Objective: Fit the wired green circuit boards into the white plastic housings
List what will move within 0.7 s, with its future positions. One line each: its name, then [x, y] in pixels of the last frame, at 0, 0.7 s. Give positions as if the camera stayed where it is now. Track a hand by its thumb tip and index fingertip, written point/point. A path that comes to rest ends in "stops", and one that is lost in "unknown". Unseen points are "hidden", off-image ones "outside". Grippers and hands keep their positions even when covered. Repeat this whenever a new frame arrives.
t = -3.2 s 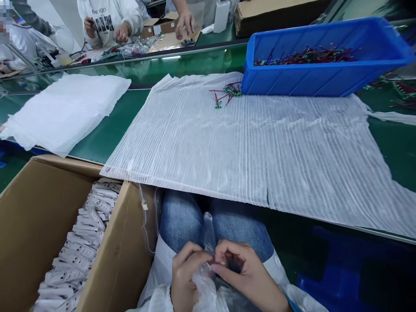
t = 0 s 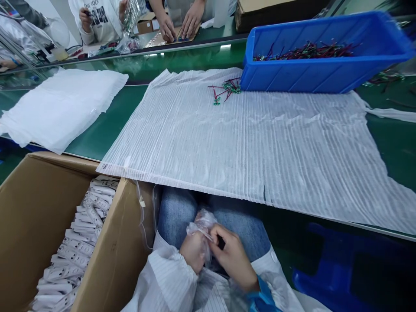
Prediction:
crumpled clear plastic bag: [202, 231] [203, 221]
right hand: [214, 239]/[218, 244] [211, 251]/[221, 253]

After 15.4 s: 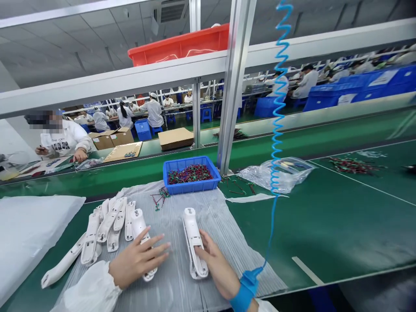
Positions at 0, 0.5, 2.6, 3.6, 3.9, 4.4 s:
white plastic housing: [194, 241] [190, 225] [190, 246] [193, 250] [193, 251] [203, 261]
white plastic housing: hidden [179, 251] [173, 267] [177, 254] stops
white plastic housing: [143, 243] [141, 246] [153, 231] stops
left hand: [154, 255]/[168, 255] [136, 260]/[158, 244] [165, 236]/[162, 225] [156, 211]/[158, 212] [153, 213]/[156, 214] [155, 201]/[158, 206]
right hand: [195, 245]/[193, 232] [194, 233]/[194, 232] [181, 249]/[180, 244] [185, 245]/[185, 236] [185, 244]/[185, 236] [193, 242]/[194, 239]

